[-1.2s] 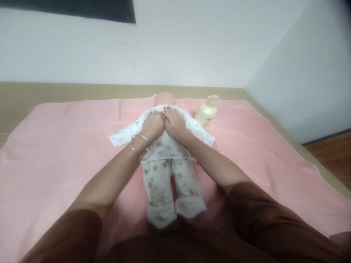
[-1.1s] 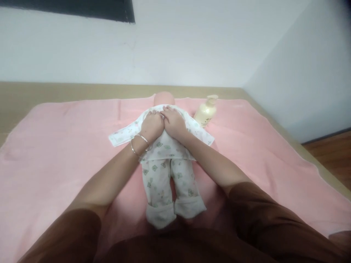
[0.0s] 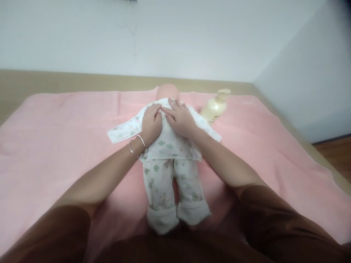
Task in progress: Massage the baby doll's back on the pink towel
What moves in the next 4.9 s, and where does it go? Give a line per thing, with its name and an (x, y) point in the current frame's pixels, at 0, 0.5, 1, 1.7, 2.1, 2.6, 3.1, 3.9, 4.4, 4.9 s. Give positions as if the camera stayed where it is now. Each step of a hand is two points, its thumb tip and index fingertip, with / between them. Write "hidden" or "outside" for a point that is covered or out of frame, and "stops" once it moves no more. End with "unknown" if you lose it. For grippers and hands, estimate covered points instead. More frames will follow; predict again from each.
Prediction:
left hand: (158, 113)/(163, 107) (159, 113)/(163, 106) (159, 114)/(164, 107) (158, 113)/(163, 107) (163, 114)/(164, 107) (166, 117)/(165, 108) (165, 118)/(164, 106) (165, 116)/(162, 106) (160, 111)/(160, 114) (163, 116)/(167, 112)
right hand: (168, 114)/(161, 108) (169, 114)/(167, 103) (167, 115)/(165, 104) (165, 116)/(158, 108) (168, 113)/(168, 103) (171, 110)/(173, 100) (173, 119)/(171, 109) (171, 110)/(171, 99) (167, 119)/(166, 115) (171, 111)/(173, 105)

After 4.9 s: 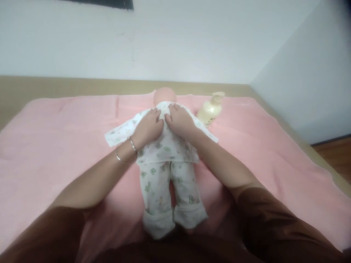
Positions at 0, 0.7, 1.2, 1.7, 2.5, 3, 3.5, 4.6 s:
left hand: (160, 119)/(164, 115) (157, 115)/(159, 113) (161, 120)/(161, 112) (161, 116)/(162, 114) (162, 118)/(163, 118) (166, 123)/(166, 117) (163, 121)/(165, 122) (159, 114)/(162, 111)
right hand: (167, 114)/(170, 108) (164, 114)/(171, 104) (166, 115)/(174, 108) (169, 118)/(169, 119) (170, 118)/(170, 121) (170, 114)/(171, 116) (170, 114)/(172, 112) (165, 119)/(167, 108)

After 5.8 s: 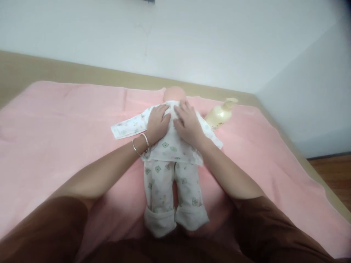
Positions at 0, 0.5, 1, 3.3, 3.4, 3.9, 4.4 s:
left hand: (168, 114)/(169, 107) (168, 115)/(170, 108) (169, 115)/(171, 109) (217, 69)/(216, 82) (216, 71)/(217, 84) (187, 66)/(210, 76) (119, 18)/(164, 18)
right hand: (177, 119)/(174, 108) (176, 120)/(173, 109) (176, 119)/(175, 108) (218, 85)/(216, 85) (219, 85)/(216, 87) (220, 84)/(214, 94) (223, 90)/(218, 103)

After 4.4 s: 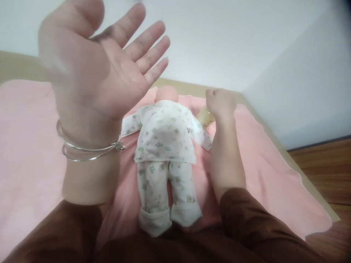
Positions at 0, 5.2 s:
right hand: (211, 90)/(207, 102) (308, 80)/(249, 37)

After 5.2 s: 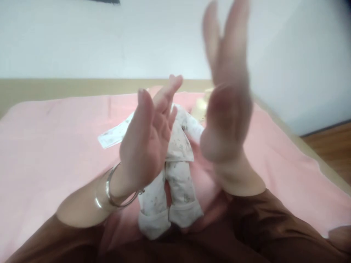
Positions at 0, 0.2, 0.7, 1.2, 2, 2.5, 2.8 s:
baby doll in white patterned pajamas: (170, 153) (170, 153) (160, 154) stops

